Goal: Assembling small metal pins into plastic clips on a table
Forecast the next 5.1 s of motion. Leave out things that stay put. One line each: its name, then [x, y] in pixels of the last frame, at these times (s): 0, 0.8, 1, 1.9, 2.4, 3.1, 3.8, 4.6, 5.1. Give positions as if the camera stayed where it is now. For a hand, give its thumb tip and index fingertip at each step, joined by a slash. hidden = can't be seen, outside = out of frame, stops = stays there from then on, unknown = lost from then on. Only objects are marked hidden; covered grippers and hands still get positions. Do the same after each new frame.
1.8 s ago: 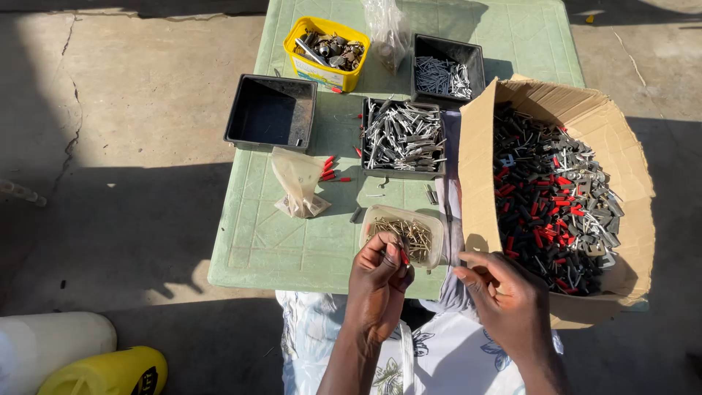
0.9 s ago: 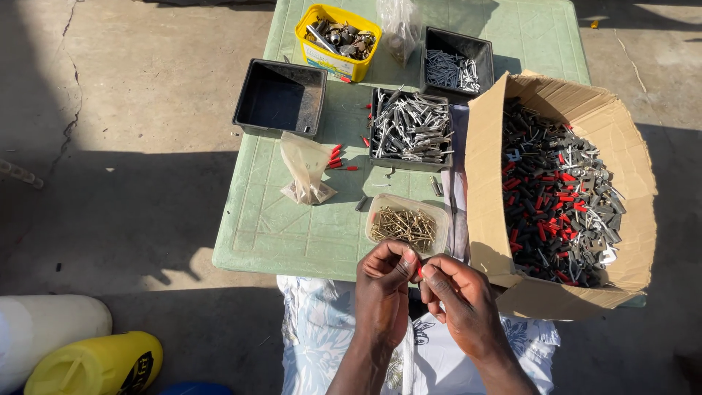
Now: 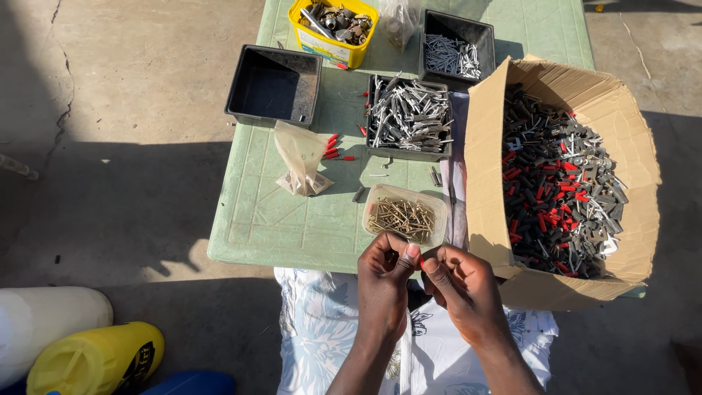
red plastic clip with brass pin: [348, 159] [348, 159] [348, 159] [348, 159] [382, 188] [444, 241] [450, 252] [448, 258] [447, 261]
left hand: [419, 242]/[411, 263] [407, 245]/[410, 261] [421, 251]/[425, 265] [397, 221]/[404, 221] [350, 154]/[351, 154] [443, 247]/[437, 236] [445, 257]/[450, 269] [453, 267]/[450, 276] [439, 261]/[446, 294]
right hand: [425, 260]/[431, 282] [427, 256]/[428, 282] [428, 266]/[423, 266] [557, 213]/[554, 204] [545, 216]/[547, 212] [449, 253]/[444, 237] [450, 256]/[456, 250] [452, 259]/[453, 263] [463, 263]/[448, 264]

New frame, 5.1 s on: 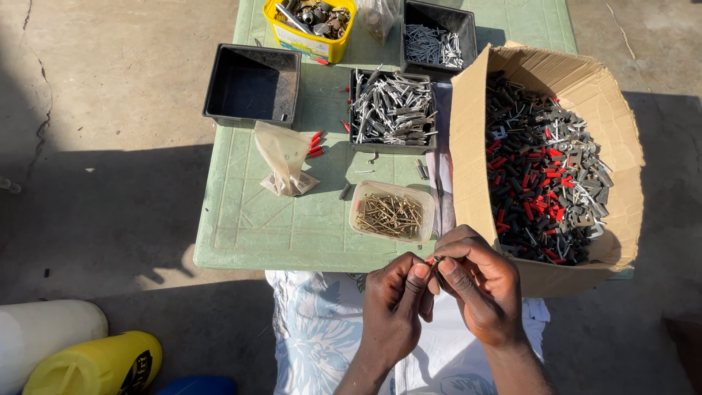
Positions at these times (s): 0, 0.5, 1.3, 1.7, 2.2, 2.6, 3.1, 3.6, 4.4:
red plastic clip with brass pin: [431, 262] [515, 221] hidden hidden hidden hidden hidden hidden hidden
red plastic clip with brass pin: [315, 155] [315, 155] hidden hidden hidden [379, 190] [420, 242] [435, 258] [419, 253]
red plastic clip with brass pin: [315, 149] [315, 149] hidden hidden hidden [370, 203] [405, 255] hidden hidden
left hand: [424, 263]/[432, 294] [397, 230]/[407, 220] [326, 156]/[328, 154] [328, 148]/[329, 143] [334, 150]/[334, 154] [369, 187]/[359, 187] [397, 231]/[403, 228] [437, 262]/[428, 265] [412, 248]/[408, 262]
right hand: [448, 263]/[434, 264] [528, 229]/[524, 208] [541, 218]/[524, 205] [531, 224]/[517, 208] [521, 224]/[510, 208] [467, 232]/[455, 215] [429, 249]/[427, 245] [441, 250]/[434, 256] [421, 261]/[422, 265]

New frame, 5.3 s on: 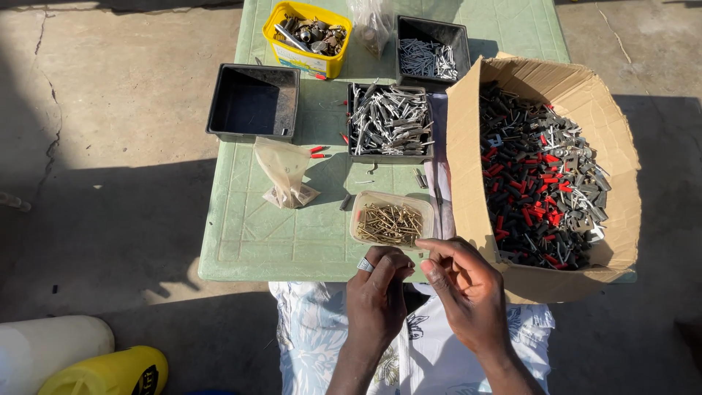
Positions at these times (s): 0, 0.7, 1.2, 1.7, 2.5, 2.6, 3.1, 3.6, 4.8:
red plastic clip with brass pin: [421, 255] [527, 226] hidden hidden hidden hidden hidden hidden hidden
red plastic clip with brass pin: hidden [383, 266] [413, 269] [400, 268] [413, 268] [414, 268] [414, 265] [421, 287] hidden
left hand: [401, 264]/[409, 268] [372, 251]/[374, 261] [400, 257]/[399, 264] [388, 243]/[406, 245] [406, 262]/[407, 262] [407, 262]/[405, 267] [404, 260]/[407, 274] [407, 277]/[423, 281] [387, 231]/[398, 223]
right hand: [425, 264]/[417, 244] [534, 223]/[534, 211] [408, 287]/[410, 260] [535, 213]/[549, 204] [412, 277]/[421, 274] [411, 277]/[421, 278] [417, 270]/[412, 279] [429, 264]/[423, 293] [529, 217]/[525, 205]

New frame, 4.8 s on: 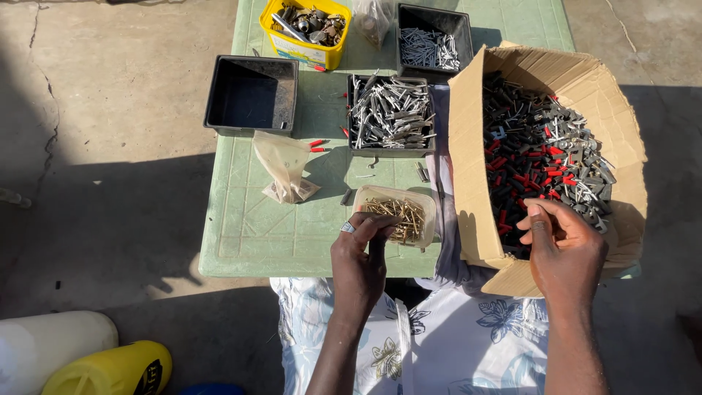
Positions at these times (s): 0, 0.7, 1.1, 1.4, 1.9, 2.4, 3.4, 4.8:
red plastic clip with brass pin: [317, 150] [357, 189] [382, 213] [402, 232] [408, 245] [406, 254] [409, 269] [454, 231]
red plastic clip with brass pin: [317, 143] [354, 184] [377, 209] [396, 230] hidden hidden hidden hidden
left hand: [388, 228]/[399, 219] [317, 142]/[317, 143] [334, 158]/[339, 150] [407, 233]/[405, 233] [383, 237]/[400, 232] [404, 253]/[401, 262] [401, 255]/[403, 270] [376, 244]/[393, 224]
right hand: [534, 212]/[529, 200] [527, 216]/[520, 206] [549, 220]/[542, 211] [422, 254]/[424, 234] [415, 261]/[414, 264] [410, 265]/[410, 264] [412, 261]/[420, 289] [450, 246]/[443, 247]

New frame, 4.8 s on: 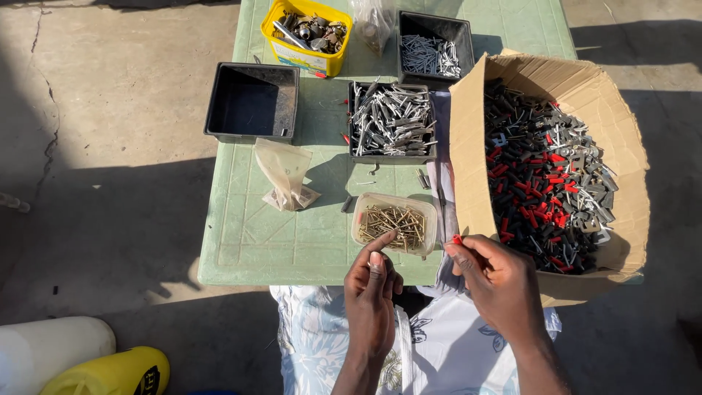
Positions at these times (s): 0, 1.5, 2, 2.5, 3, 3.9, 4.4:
red plastic clip with brass pin: hidden [408, 270] [408, 261] [402, 262] [405, 263] [352, 258] [417, 269]
left hand: [378, 253]/[394, 232] [406, 259]/[404, 274] [400, 262]/[406, 274] [402, 265]/[401, 275] [402, 268]/[410, 277] [357, 262]/[360, 267] [404, 269]/[406, 278]
right hand: [452, 254]/[446, 255] [404, 278]/[414, 291] [418, 266]/[427, 294] [417, 262]/[420, 289] [416, 273]/[410, 258] [409, 296]/[412, 305] [415, 277]/[404, 257]

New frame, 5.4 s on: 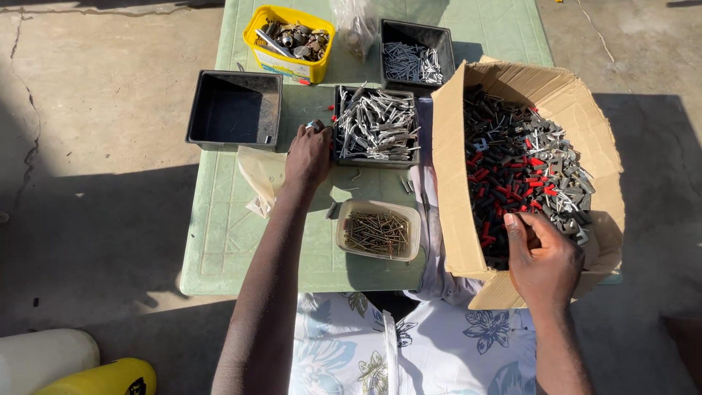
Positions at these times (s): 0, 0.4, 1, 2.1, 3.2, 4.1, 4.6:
red plastic clip with brass pin: hidden [334, 173] [392, 260] [398, 280] [504, 233] hidden hidden
dark gray plastic clip: [332, 210] [332, 210] [332, 210] [332, 210] [332, 210] [325, 174] hidden
left hand: [324, 146]/[329, 143] [329, 175]/[325, 179] [395, 267]/[391, 257] [401, 280]/[397, 278] [369, 237]/[368, 219] [336, 169]/[335, 162] [338, 137]/[334, 150]
right hand: [508, 226]/[515, 218] [524, 236]/[521, 233] [405, 268]/[402, 262] [411, 279]/[408, 290] [513, 237]/[511, 224] [535, 235]/[521, 231] [529, 233]/[515, 228]

